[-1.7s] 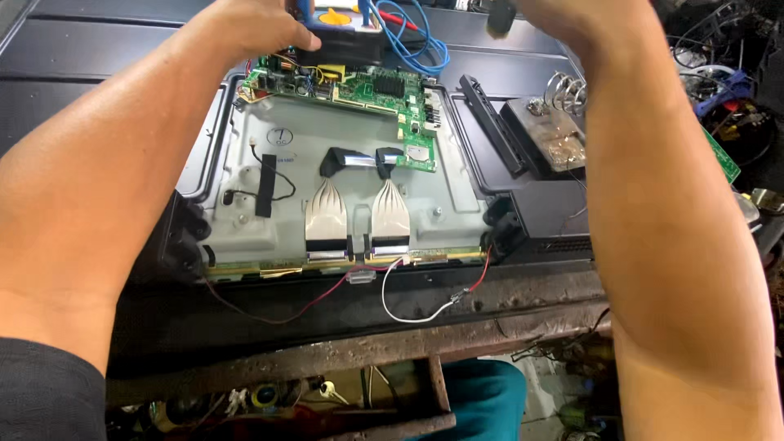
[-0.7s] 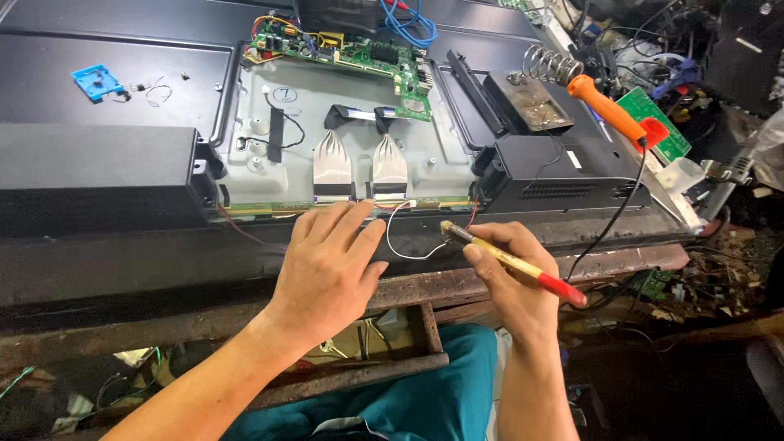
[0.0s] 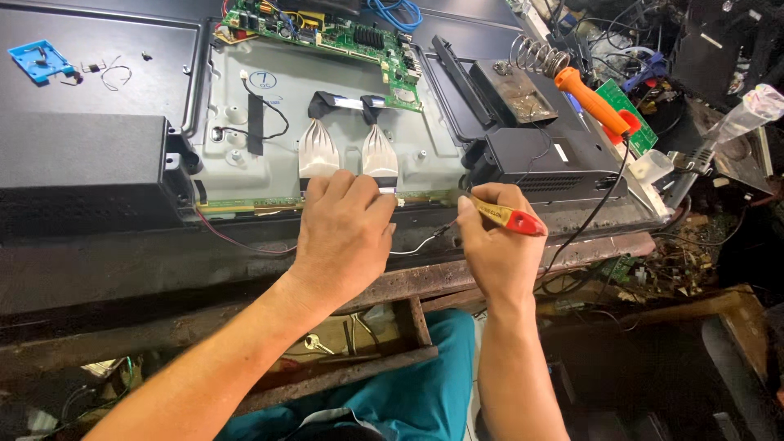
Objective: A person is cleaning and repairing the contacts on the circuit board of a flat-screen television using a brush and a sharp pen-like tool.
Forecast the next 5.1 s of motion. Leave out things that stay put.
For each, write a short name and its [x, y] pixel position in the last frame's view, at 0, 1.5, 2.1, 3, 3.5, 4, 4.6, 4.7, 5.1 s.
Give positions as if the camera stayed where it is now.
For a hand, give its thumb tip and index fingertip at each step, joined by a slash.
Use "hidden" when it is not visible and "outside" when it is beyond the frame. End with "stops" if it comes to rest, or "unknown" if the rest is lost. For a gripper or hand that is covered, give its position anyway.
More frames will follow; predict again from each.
small paintbrush with red-tipped wooden handle: [502, 214] [500, 241] [487, 229] [483, 239] [492, 222] [408, 229] [463, 266] [448, 272] [467, 222]
left hand: [382, 218]/[387, 207] [415, 262]/[422, 233] [408, 252]/[424, 225] [421, 255]/[430, 229] [418, 332]/[425, 315] [281, 387]/[280, 377] [350, 322]/[349, 303] [363, 294]/[362, 265] [297, 371]/[282, 381]
right hand: [465, 199]/[477, 195] [468, 216]/[488, 211] [453, 208]/[467, 205] [452, 208]/[466, 206] [452, 211]/[462, 209] [380, 212]/[403, 223] [429, 243]/[433, 234] [414, 245]/[415, 237] [413, 229]/[418, 216]

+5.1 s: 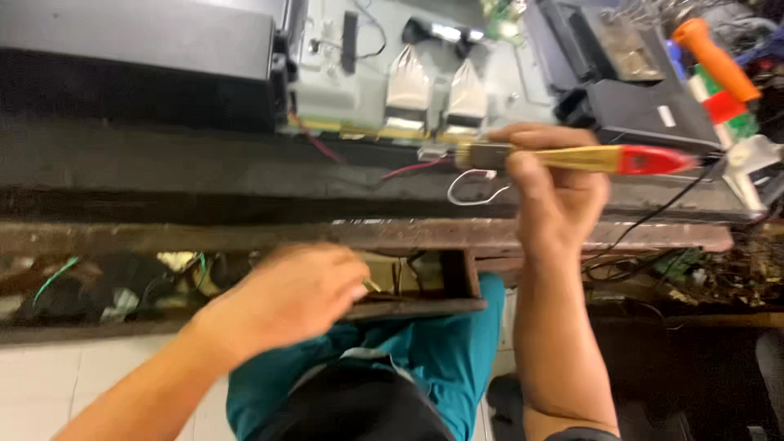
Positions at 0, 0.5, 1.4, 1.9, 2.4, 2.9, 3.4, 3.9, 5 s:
small paintbrush with red-tipped wooden handle: [573, 158] [521, 273] [494, 282] [490, 267] [456, 288] [413, 303] [387, 328] [383, 334] [381, 327]
thin red pen-like tool: hidden hidden hidden hidden hidden [254, 339] [254, 339] [254, 339] [271, 339]
wooden tool drawer: [227, 284] [222, 297] [202, 320] [235, 316] stops
left hand: [358, 291]/[343, 298] [276, 343]/[251, 327] [208, 321]/[221, 288] [234, 329]/[230, 273] [256, 349]/[287, 273] [179, 295]/[208, 257] [63, 312]/[76, 262] [53, 326]/[68, 280] [211, 335]/[215, 349]
right hand: [510, 160]/[516, 148] [497, 284]/[482, 280] [474, 286]/[466, 295] [471, 279]/[469, 272] [447, 299]/[443, 289] [420, 317]/[407, 298] [399, 341]/[386, 318] [395, 347]/[383, 327] [389, 341]/[379, 318]

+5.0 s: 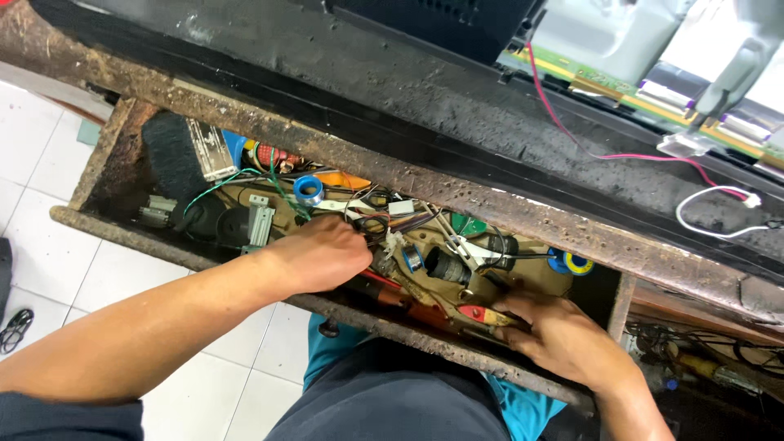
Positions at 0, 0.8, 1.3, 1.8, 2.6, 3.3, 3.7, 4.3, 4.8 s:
small paintbrush with red-tipped wooden handle: [496, 317] [708, 286] [773, 239] [638, 177] [627, 180] [620, 184] [612, 271] [506, 426] outside
thin red pen-like tool: [382, 279] [632, 324] [681, 352] [761, 221] [729, 214] [732, 218] [619, 332] [536, 323] [480, 317]
wooden tool drawer: [343, 239] [343, 239] [343, 239] [343, 239] [343, 239] [343, 239] [343, 239] [343, 239] [360, 252]
left hand: [336, 256]/[336, 270] [626, 302]/[611, 295] outside [694, 193]/[754, 160] [699, 191]/[756, 154] [686, 196]/[749, 159] [646, 261]/outside outside/[557, 378] [519, 291]/[521, 229]
right hand: [502, 336]/[495, 306] [690, 347]/[678, 337] [763, 390]/[739, 355] outside outside outside [650, 347]/[658, 343] [498, 424]/[492, 390] outside

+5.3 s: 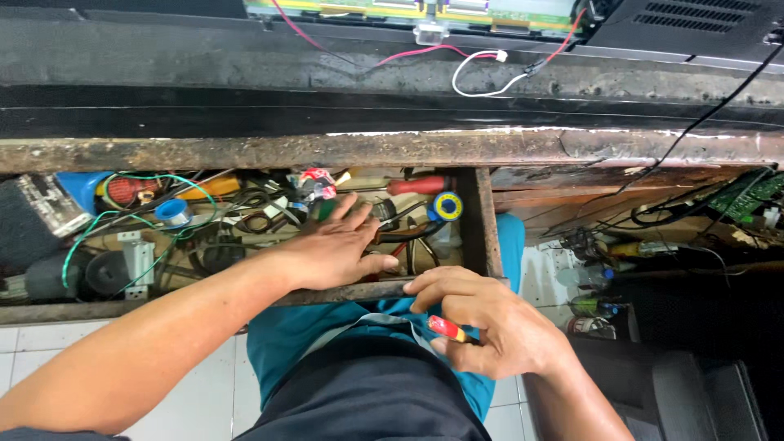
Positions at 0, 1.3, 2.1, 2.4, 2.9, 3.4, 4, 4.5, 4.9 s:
small paintbrush with red-tipped wooden handle: [453, 332] [431, 324] [417, 357] [425, 340] [433, 338] [437, 346] [389, 270] [410, 254] [445, 186]
wooden tool drawer: [233, 241] [190, 245] [242, 250] [242, 250] [242, 250] [242, 250] [242, 250] [242, 250] [253, 222]
left hand: [395, 259]/[377, 222] [248, 307]/[240, 255] [207, 271]/[213, 256] [217, 280]/[229, 180] [222, 223]/[194, 199] [229, 303]/[277, 211] [297, 307]/[306, 256] [308, 264]/[306, 229] unknown
right hand: [433, 339]/[439, 333] [406, 345]/[431, 342] [400, 364]/[411, 370] [416, 346]/[421, 348] [427, 340]/[419, 334] [440, 350]/[444, 349] [393, 260]/[398, 271] [428, 268]/[429, 266] [440, 205]/[417, 178]

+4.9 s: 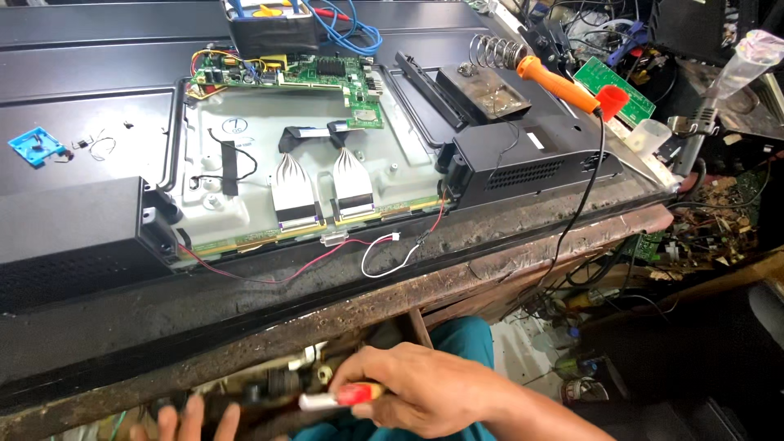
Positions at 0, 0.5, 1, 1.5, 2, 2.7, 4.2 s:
small paintbrush with red-tipped wooden handle: [368, 392] [391, 363] [286, 333] [349, 288] [352, 280] hidden hidden
silver pen-shaped craft knife: [321, 401] [367, 361] [380, 368] [430, 240] [419, 225] [415, 249] [407, 235]
wooden tool drawer: [205, 438] [216, 402] stops
right hand: [367, 411]/[341, 394] [378, 382]/[387, 367] [381, 385]/[386, 370] [406, 239]/[411, 228] [396, 231]/[400, 220] [388, 251]/[386, 242] [384, 232]/[381, 220]

